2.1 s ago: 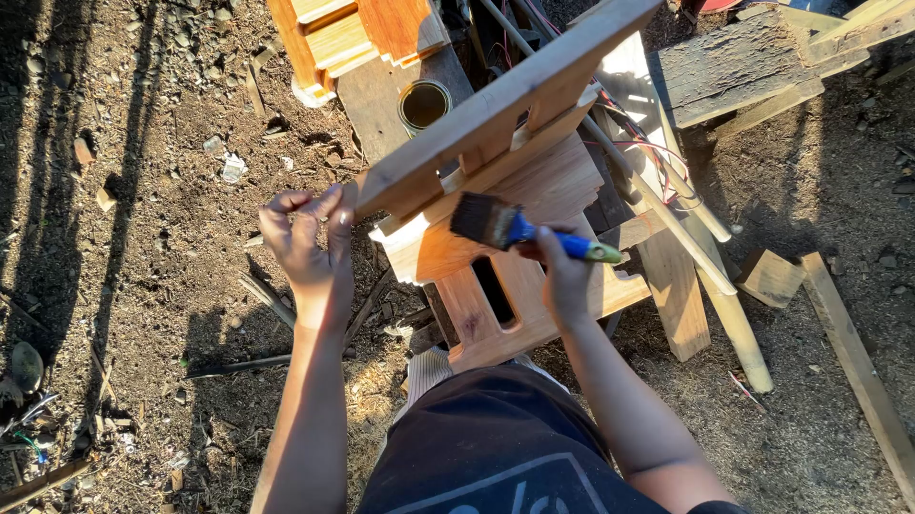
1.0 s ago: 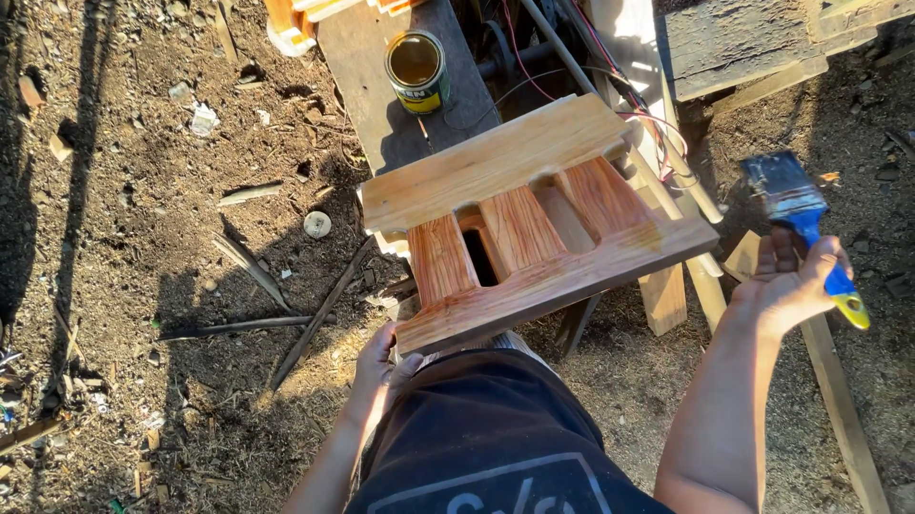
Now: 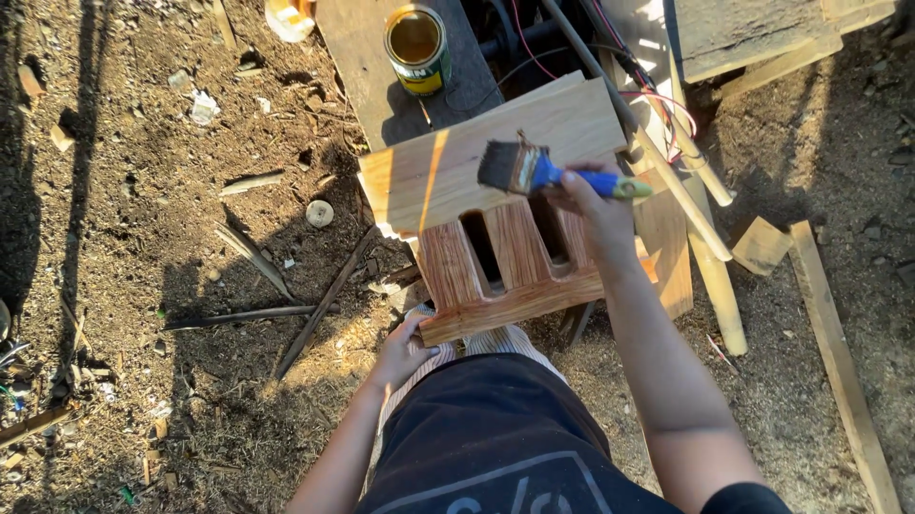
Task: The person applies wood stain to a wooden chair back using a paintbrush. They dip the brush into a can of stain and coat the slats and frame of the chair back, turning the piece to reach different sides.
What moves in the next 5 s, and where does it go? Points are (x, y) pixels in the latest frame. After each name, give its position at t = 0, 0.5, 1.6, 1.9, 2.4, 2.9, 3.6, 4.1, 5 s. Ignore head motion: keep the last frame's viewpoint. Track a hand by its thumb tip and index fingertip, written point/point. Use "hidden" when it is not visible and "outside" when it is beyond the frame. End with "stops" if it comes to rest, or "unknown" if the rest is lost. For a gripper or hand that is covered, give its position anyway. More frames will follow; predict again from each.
slatted wooden chair back: (506, 221) (508, 219) (521, 229) (520, 229) (516, 225) (511, 223) (503, 219) (531, 224) (531, 144)
blue-handled paintbrush: (555, 176) (436, 21) (416, 37) (430, 28) (434, 35) (437, 24) (551, 39) (880, 226) (716, 268)
left hand: (442, 353)/(434, 322) (451, 355)/(441, 324) (456, 365)/(450, 325) (451, 361)/(448, 325) (447, 357)/(448, 325) (451, 352)/(440, 318) (440, 343)/(432, 319) (470, 373)/(454, 338) (373, 209)/(388, 220)
right hand: (570, 176)/(577, 168) (438, 18)/(445, 12) (414, 40)/(420, 34) (428, 28)/(432, 22) (442, 29)/(449, 22) (456, 21)/(458, 16) (572, 47)/(566, 43) (874, 224)/(866, 227) (736, 287)/(727, 280)

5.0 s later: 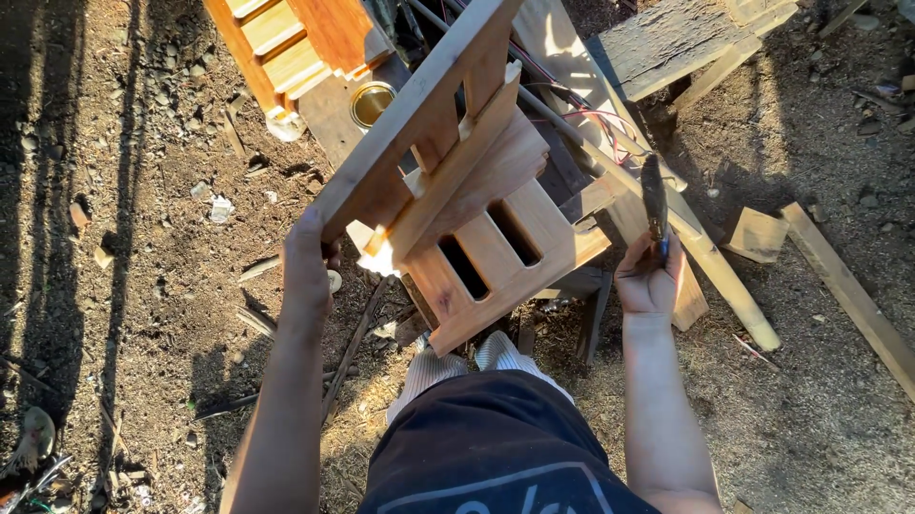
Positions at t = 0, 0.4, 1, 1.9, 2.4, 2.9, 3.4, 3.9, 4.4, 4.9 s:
slatted wooden chair back: (436, 140) (427, 138) (416, 128) (424, 110) (421, 104) (418, 102) (419, 113) stops
blue-handled paintbrush: (658, 226) (607, 219) (529, 145) (520, 132) (534, 110) (484, 234) (501, 216) (482, 244) (492, 214) (496, 191)
left hand: (309, 210)/(334, 226) (311, 201)/(321, 231) (332, 210)/(320, 192) (349, 205)/(327, 191) (349, 203)/(323, 182) (351, 202)/(326, 185) stops
right hand: (681, 239)/(672, 235) (625, 226)/(618, 222) (535, 148)/(542, 141) (517, 141)/(521, 130) (527, 120)/(532, 112) (492, 245)/(490, 233) (515, 217)/(510, 210) (500, 243)/(499, 232) (498, 223)/(498, 215) (501, 201)/(499, 192)

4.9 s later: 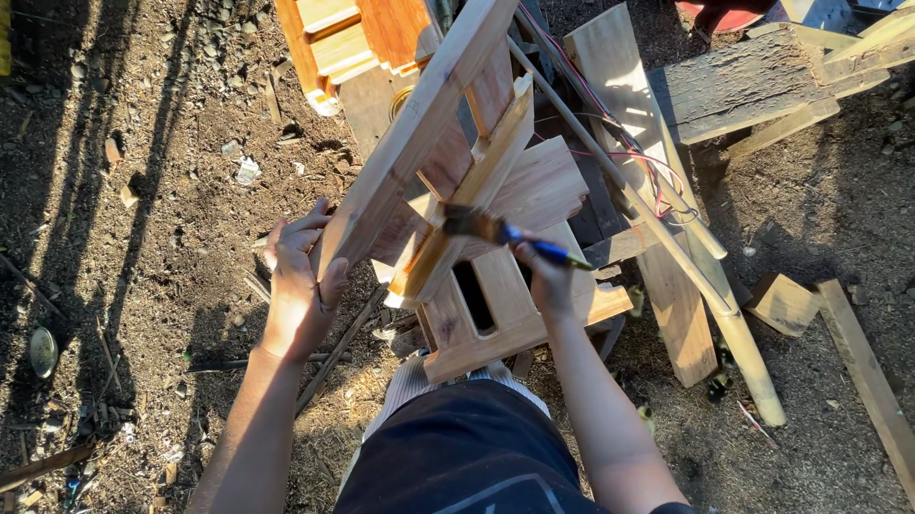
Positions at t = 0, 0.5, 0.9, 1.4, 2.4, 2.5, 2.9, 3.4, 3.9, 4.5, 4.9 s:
slatted wooden chair back: (445, 160) (447, 158) (447, 154) (445, 156) (461, 150) (462, 152) (457, 161) (424, 168) (421, 172) (458, 181) (508, 188)
blue-handled paintbrush: (515, 237) (536, 242) (561, 172) (584, 157) (546, 285) (549, 286) (540, 305) (529, 331) (533, 305) (586, 311) (637, 312)
left hand: (345, 259)/(327, 230) (350, 262)/(329, 230) (344, 264)/(322, 232) (342, 265)/(316, 235) (368, 261)/(342, 228) (370, 257)/(348, 227) (365, 248)/(346, 218) (331, 242)/(308, 209) (320, 247)/(304, 209) (330, 266)/(317, 218) (376, 271)/(378, 222)
right hand: (517, 249)/(518, 238) (547, 251)/(547, 244) (565, 174)/(571, 168) (581, 164)/(585, 156) (572, 287)/(562, 281) (577, 289)/(567, 282) (567, 313)/(560, 308) (549, 352)/(546, 346) (548, 322)/(547, 318) (615, 345)/(599, 324) (660, 346)/(652, 331)

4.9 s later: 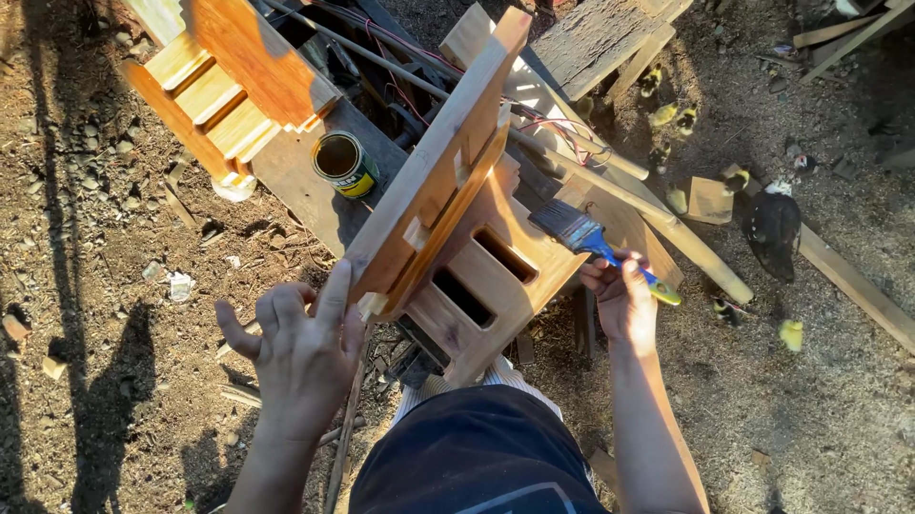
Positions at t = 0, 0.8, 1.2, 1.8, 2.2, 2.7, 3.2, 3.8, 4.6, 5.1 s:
slatted wooden chair back: (443, 183) (469, 167) (468, 173) (430, 197) (404, 203) (377, 200) (367, 203) stops
blue-handled paintbrush: (600, 246) (609, 220) (619, 219) (608, 234) (551, 212) (519, 180) (494, 173) (502, 175) (501, 186) (517, 189)
left hand: (358, 311)/(340, 264) (407, 256)/(372, 229) (404, 224)/(396, 193) (376, 266)/(348, 231) (351, 253)/(310, 213) (324, 244)/(269, 196) (323, 245)/(269, 194) (312, 242)/(265, 194) (314, 240)/(261, 195) (313, 245)/(257, 196)
right hand: (633, 264)/(620, 256) (638, 231)/(623, 227) (645, 230)/(634, 224) (641, 237)/(622, 238) (566, 218)/(559, 207) (525, 198)/(524, 185) (500, 194)/(498, 182) (504, 191)/(503, 180) (504, 204)/(504, 196) (525, 204)/(523, 196)

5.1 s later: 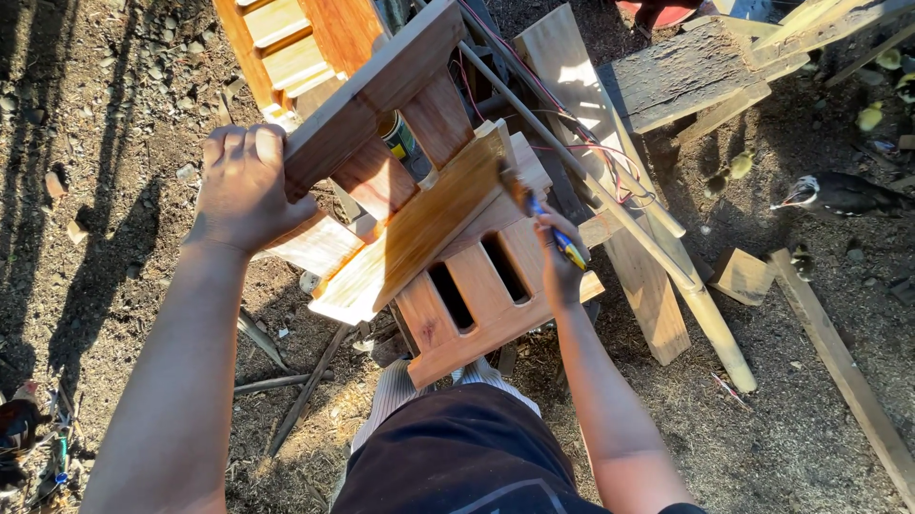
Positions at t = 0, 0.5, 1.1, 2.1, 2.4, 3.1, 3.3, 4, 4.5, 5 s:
slatted wooden chair back: (376, 180) (374, 175) (354, 175) stops
blue-handled paintbrush: (538, 211) (522, 223) (503, 218) (514, 210) (510, 212) (419, 331) (443, 296) (533, 214) (365, 335) (448, 283)
left hand: (315, 203)/(273, 139) (303, 199)/(268, 131) (280, 184)/(252, 122) stops
right hand: (540, 229)/(541, 221) (522, 243)/(525, 233) (498, 239)/(503, 229) (511, 228)/(512, 218) (509, 231)/(509, 221) (429, 348)/(425, 339) (449, 309)/(450, 304) (531, 227)/(535, 221) (368, 356)/(366, 345) (441, 306)/(443, 298)

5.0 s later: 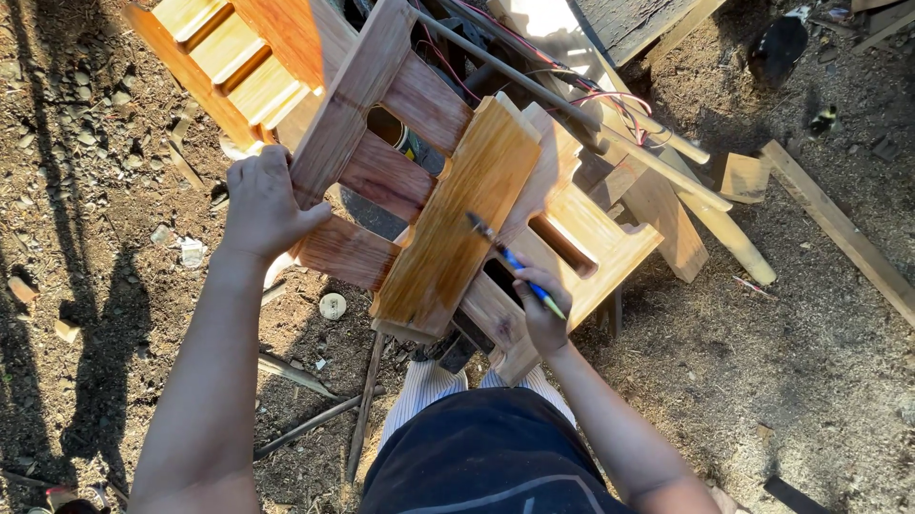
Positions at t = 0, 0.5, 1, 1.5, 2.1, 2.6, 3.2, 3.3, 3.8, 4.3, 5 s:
slatted wooden chair back: (395, 181) (405, 173) (406, 184) (397, 185) (402, 185) (402, 187) (405, 191) (406, 190) (410, 188) (420, 194) (419, 191)
blue-handled paintbrush: (512, 260) (484, 360) (515, 315) (513, 317) (492, 349) outside outside outside outside (544, 443) (470, 334)
left hand: (327, 212)/(286, 158) (334, 201)/(292, 154) (336, 208)/(294, 157) (331, 209)/(288, 161) (336, 208)/(294, 159) (336, 212)/(298, 162) (342, 213)/(302, 163) (342, 214)/(304, 165) (345, 216)/(305, 164) (362, 217)/(333, 165) (368, 210)/(340, 160)
right hand: (511, 283)/(513, 275) (489, 380)/(485, 371) (519, 325)/(518, 319) (523, 328)/(522, 320) (508, 350)/(509, 344) outside outside outside outside (556, 438)/(576, 392) (491, 352)/(498, 343)

